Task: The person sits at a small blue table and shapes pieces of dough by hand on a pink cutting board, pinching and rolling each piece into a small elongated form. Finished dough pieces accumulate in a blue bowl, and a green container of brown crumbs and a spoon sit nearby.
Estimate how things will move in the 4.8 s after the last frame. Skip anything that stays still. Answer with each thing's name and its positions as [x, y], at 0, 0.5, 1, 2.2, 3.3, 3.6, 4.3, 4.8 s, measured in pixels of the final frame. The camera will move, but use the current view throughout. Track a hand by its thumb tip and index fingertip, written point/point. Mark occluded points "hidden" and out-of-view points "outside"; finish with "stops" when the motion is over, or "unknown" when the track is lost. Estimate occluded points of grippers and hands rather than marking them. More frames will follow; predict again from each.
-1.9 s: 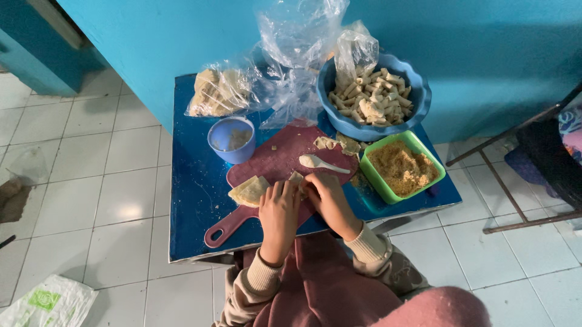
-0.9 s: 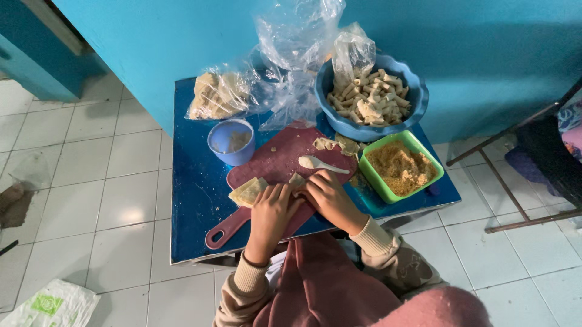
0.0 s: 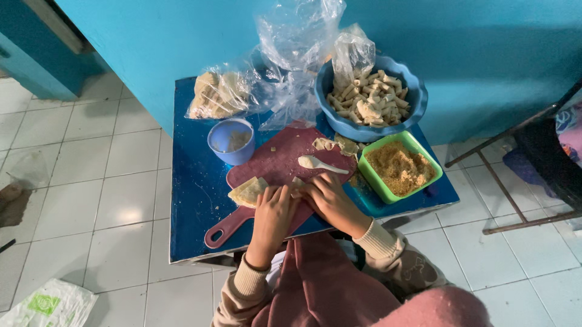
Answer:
white plastic spoon: [317, 163] [317, 163] [317, 163] [317, 163] [305, 180] [304, 167] [302, 180] [314, 153]
pale dough wrapper: [296, 186] [298, 186] [296, 188] [316, 184] hidden hidden hidden hidden
pale dough wrapper: hidden hidden hidden [275, 190] [301, 194] stops
left hand: [296, 200]/[291, 192] [296, 197]/[294, 193] [293, 202]/[292, 180] [274, 187]/[268, 178] [289, 192]/[289, 188] stops
right hand: [308, 199]/[303, 188] [312, 196]/[306, 186] [306, 204]/[299, 182] [324, 179]/[324, 173] [312, 189]/[304, 182] [314, 180]/[305, 170] [314, 188]/[309, 182] [325, 166]/[322, 161]

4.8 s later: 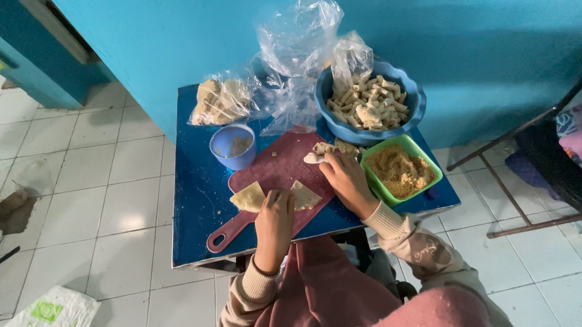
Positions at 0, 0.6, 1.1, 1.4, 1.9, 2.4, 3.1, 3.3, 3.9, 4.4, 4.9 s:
left hand: [292, 197]/[291, 195] [292, 196]/[291, 194] [291, 198]/[290, 195] [290, 203]/[290, 193] [293, 206]/[289, 193] [294, 205]/[288, 198] [296, 201]/[293, 198] [300, 203]/[298, 199] [298, 212]/[294, 205] [300, 205]/[288, 204] [296, 196]/[293, 188]
right hand: [326, 171]/[324, 166] [382, 161]/[390, 158] [393, 157]/[395, 164] [392, 159]/[395, 167] [312, 191]/[308, 191] [302, 204]/[297, 199] [315, 200]/[318, 193] [308, 201]/[310, 190] [305, 216]/[301, 202] [306, 204]/[302, 196] [305, 196]/[305, 190]

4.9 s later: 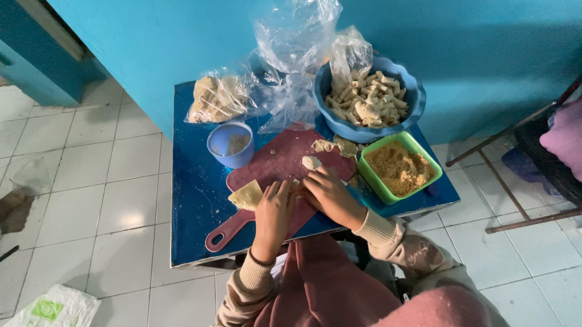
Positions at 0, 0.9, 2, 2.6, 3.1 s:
pale dough wrapper: [296, 187] [295, 187] [294, 185] [321, 190] hidden
left hand: [295, 193]/[292, 185] [292, 189]/[290, 182] [287, 198]/[285, 179] [269, 206]/[263, 194] [254, 196]/[251, 198]
right hand: [305, 193]/[304, 186] [308, 192]/[303, 183] [308, 195]/[301, 182] [323, 191]/[319, 188] [285, 203]/[274, 188]

